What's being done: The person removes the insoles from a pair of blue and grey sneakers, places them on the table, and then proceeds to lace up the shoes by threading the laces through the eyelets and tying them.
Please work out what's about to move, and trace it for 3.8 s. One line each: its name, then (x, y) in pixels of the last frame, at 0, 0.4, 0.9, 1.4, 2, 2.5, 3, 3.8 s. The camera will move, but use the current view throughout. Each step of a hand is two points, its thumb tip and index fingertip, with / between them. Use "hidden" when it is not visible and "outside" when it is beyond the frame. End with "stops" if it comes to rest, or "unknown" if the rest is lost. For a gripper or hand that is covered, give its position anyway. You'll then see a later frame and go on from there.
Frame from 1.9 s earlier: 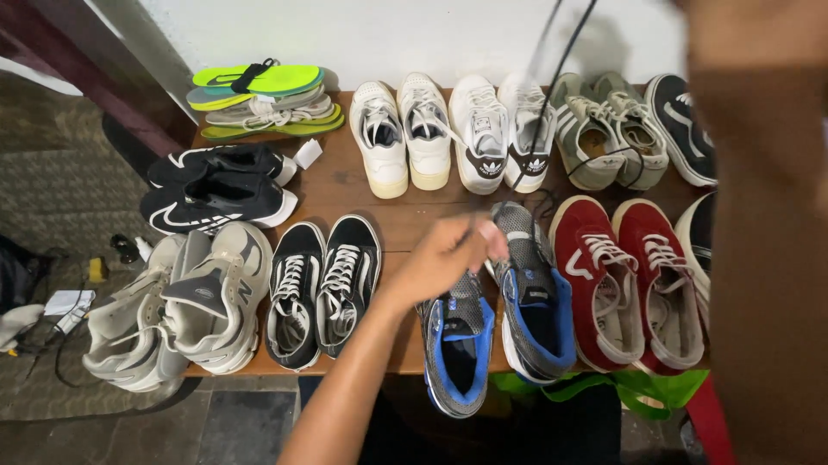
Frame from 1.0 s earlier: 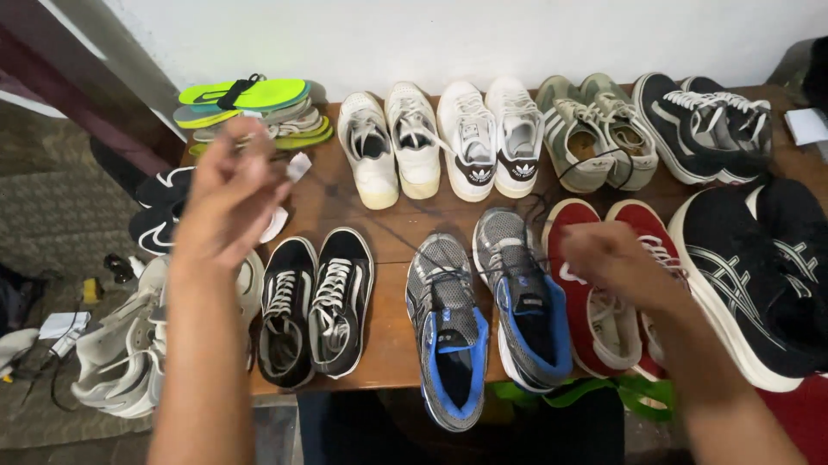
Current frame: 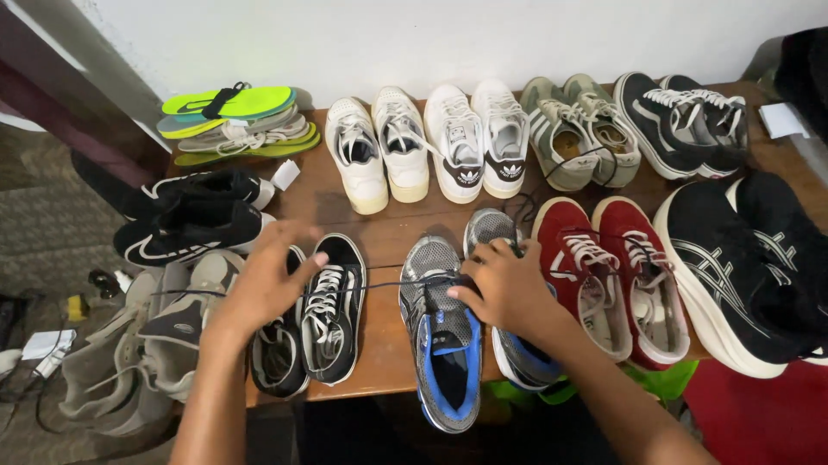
black shoelace: (430, 280) (424, 281) (431, 274) (430, 233) (425, 232) (417, 266) (424, 262) (427, 269)
left hand: (319, 251)/(307, 227) (109, 219)/(4, 218) (261, 218)/(242, 168) (376, 214)/(363, 162) (355, 234)/(342, 212) (470, 297)/(457, 293) (456, 301)/(456, 289) (456, 300)/(455, 291)
right hand: (452, 289)/(467, 275) (454, 292)/(470, 277) (466, 260)/(477, 285) (505, 230)/(509, 266) (494, 250)/(486, 259) (468, 272)/(466, 264) (470, 273)/(467, 264) (468, 287)/(468, 279)

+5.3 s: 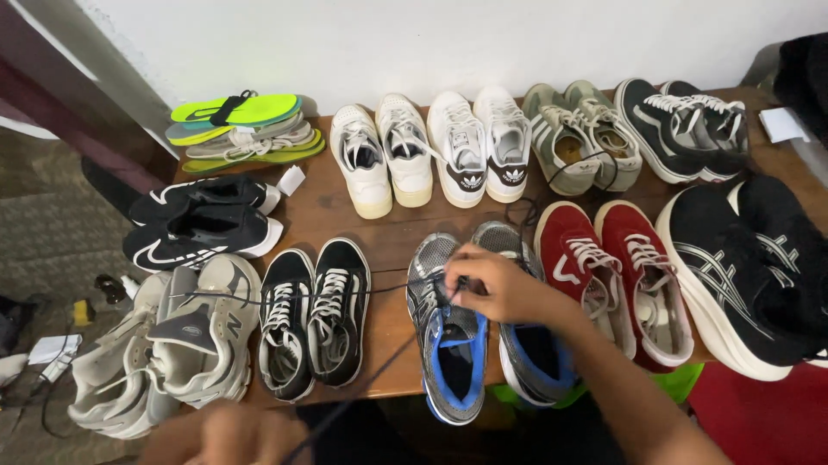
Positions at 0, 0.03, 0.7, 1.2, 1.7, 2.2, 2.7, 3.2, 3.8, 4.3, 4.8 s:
black shoelace: (427, 316) (427, 317) (446, 279) (444, 289) (457, 268) (439, 274) (427, 273) (425, 275) (420, 272) (421, 273) (424, 282)
right hand: (457, 299)/(456, 297) (462, 301)/(458, 299) (679, 278)/(691, 317) (446, 311)/(435, 272) (512, 206)/(512, 227) (469, 261)/(467, 250) (449, 281)/(437, 274) (444, 306)/(437, 295) (445, 306)/(429, 293) (445, 309)/(431, 292) (444, 299)/(430, 294)

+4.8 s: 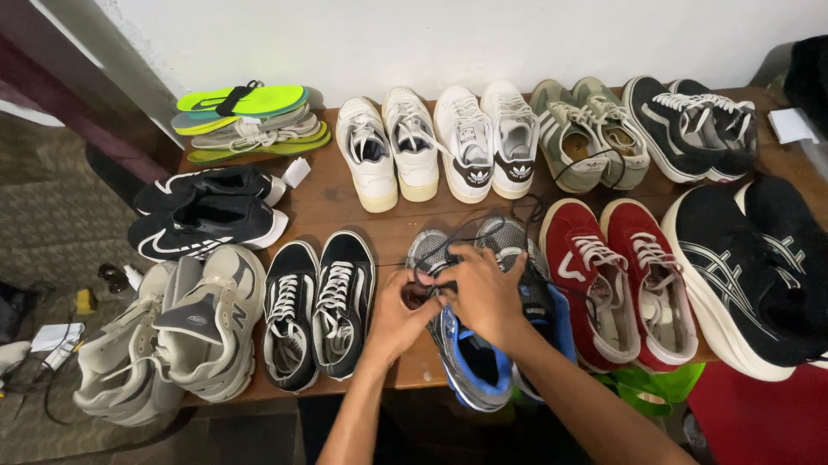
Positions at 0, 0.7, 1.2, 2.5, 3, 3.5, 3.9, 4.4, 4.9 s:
black shoelace: (430, 274) (436, 271) (474, 275) (449, 280) stops
left hand: (446, 300)/(430, 288) (455, 303)/(428, 290) (453, 297)/(443, 286) (457, 233)/(440, 231) (443, 227)/(435, 235) (442, 247)/(434, 234) (447, 287)/(438, 283) (436, 279)/(435, 281) (426, 282)/(423, 284)
right hand: (449, 291)/(435, 285) (459, 269)/(458, 278) (794, 257)/(773, 248) (478, 301)/(470, 280) (481, 335)/(476, 340) (474, 306)/(485, 307) (461, 283)/(454, 272) (456, 282)/(456, 268) (467, 277)/(475, 286)

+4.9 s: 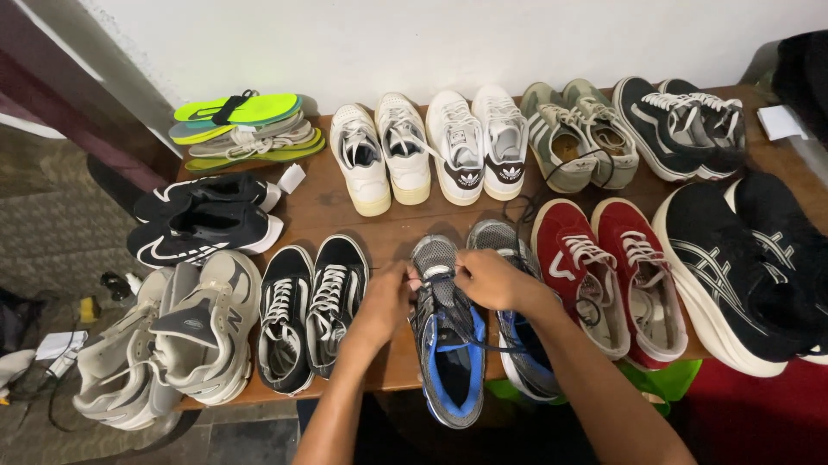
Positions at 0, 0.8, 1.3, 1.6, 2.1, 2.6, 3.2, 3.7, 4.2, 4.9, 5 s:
blue and grey sneaker: (448, 331) (442, 331) (445, 328) (446, 327) (440, 325) (433, 323) (420, 323) stops
blue and grey sneaker: (516, 311) (516, 311) (516, 311) (516, 311) (516, 311) (516, 311) (516, 311) (511, 302) (466, 286) (493, 292) (493, 292)
black shoelace: (439, 278) (437, 279) (437, 279) (437, 279) (437, 279) (432, 275) (447, 211) (399, 251) (395, 219) (437, 199) (408, 199)
left hand: (418, 282)/(415, 284) (435, 316)/(413, 300) (428, 302)/(413, 282) (435, 278)/(424, 268) (446, 240)/(444, 235) (450, 242)/(453, 235) (453, 250)/(453, 268) (367, 209)/(382, 230) (379, 114)/(399, 138) (427, 106)/(455, 142) (383, 106)/(409, 137)
right hand: (457, 277)/(466, 286) (457, 326)/(453, 304) (472, 323)/(468, 321) (489, 332)/(467, 320) (480, 342)/(466, 321) (456, 352)/(451, 348) (462, 172)/(461, 152) (485, 350)/(507, 335) (455, 323)/(455, 311) (411, 286)/(426, 266) (416, 278)/(437, 274)

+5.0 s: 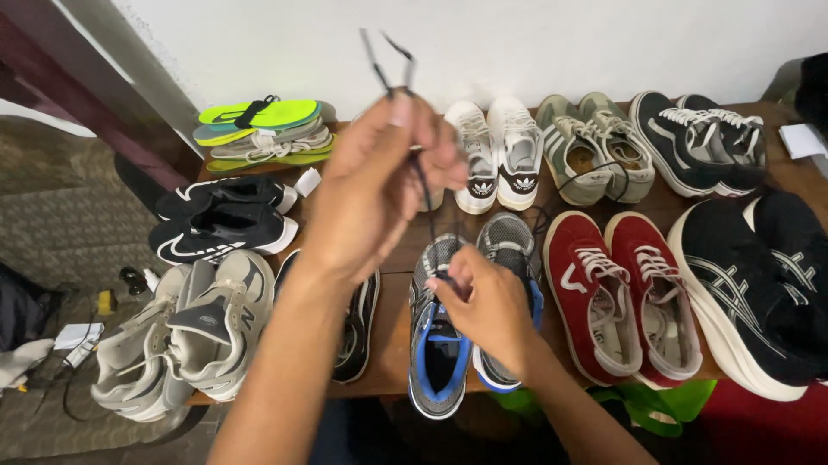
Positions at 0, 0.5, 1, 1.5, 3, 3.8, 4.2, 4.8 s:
black shoelace: (431, 207) (415, 259) (427, 269) (439, 268) stops
left hand: (410, 117)/(434, 146) (230, 137)/(245, 159) (179, 256)/(158, 247) (469, 317)/(461, 236) (451, 298)/(452, 294) (449, 294)/(451, 291) (447, 289)/(448, 288) (449, 296)/(451, 291)
right hand: (429, 285)/(450, 281) (505, 284)/(501, 263) (543, 249)/(553, 222) (452, 269)/(471, 288) (461, 278)/(460, 266) (463, 276)/(463, 265) (460, 277)/(460, 265) (454, 288)/(454, 278)

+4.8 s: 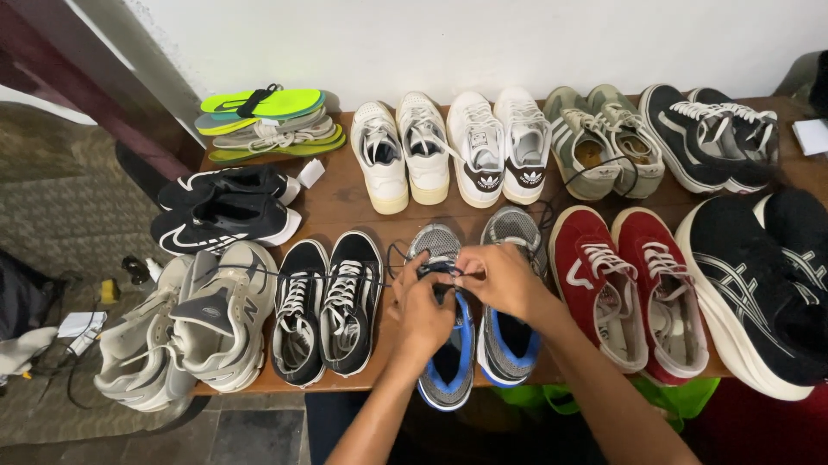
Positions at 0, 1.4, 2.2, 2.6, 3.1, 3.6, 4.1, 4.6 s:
blue and grey sneaker: (441, 318) (439, 316) (439, 316) (438, 313) (436, 310) (433, 308) (420, 296) (420, 296)
blue and grey sneaker: (510, 300) (510, 300) (510, 300) (510, 300) (510, 300) (499, 304) (475, 280) (472, 287)
black shoelace: (440, 267) (409, 284) (436, 268) (413, 258) stops
left hand: (451, 292)/(453, 287) (285, 325)/(299, 324) (424, 280)/(414, 265) (418, 306)/(410, 278) (418, 303)/(410, 292) (411, 314)/(405, 290) (400, 305)/(396, 280) (412, 313)/(398, 284)
right hand: (456, 284)/(457, 275) (452, 274)/(464, 283) (569, 252)/(571, 227) (469, 304)/(461, 265) (476, 299)/(472, 270) (537, 326)/(533, 282) (504, 299)/(505, 260) (500, 287)/(512, 264)

